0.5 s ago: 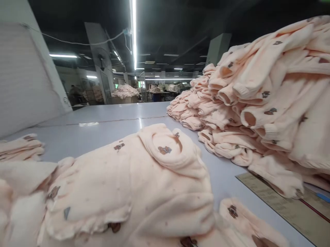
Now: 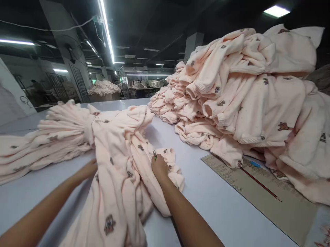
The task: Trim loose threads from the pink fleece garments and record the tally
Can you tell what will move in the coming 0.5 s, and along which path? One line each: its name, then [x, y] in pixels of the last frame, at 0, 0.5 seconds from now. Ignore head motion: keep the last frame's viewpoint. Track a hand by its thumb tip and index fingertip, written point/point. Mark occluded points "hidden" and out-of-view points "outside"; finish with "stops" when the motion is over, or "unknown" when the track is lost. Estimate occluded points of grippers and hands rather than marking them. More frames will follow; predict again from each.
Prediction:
bundle of pink fleece garments: [116, 151] [119, 168]
green-handled thread snips: [155, 156] [169, 169]
left hand: [103, 158]/[102, 161] outside
right hand: [152, 160]/[156, 158] [162, 165]/[165, 161]

